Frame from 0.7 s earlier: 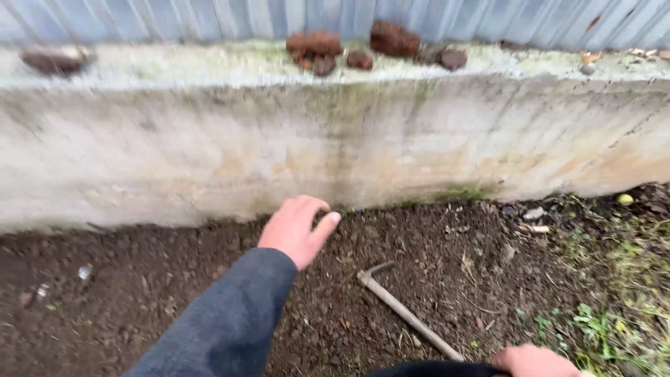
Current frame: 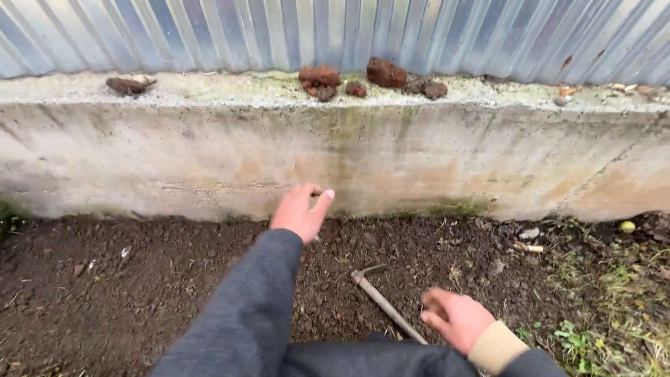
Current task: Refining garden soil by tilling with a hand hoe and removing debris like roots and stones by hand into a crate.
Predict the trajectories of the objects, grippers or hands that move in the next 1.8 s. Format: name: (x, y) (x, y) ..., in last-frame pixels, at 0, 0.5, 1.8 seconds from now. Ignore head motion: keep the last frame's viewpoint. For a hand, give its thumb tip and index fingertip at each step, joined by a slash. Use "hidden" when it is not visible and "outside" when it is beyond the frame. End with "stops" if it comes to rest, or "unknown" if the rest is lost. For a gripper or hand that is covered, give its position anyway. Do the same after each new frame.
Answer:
left hand: (332, 192)/(325, 194) (340, 209)/(323, 206) (340, 193)/(326, 183)
right hand: (422, 321)/(421, 311) (370, 252)/(377, 246) (413, 229)/(421, 218)

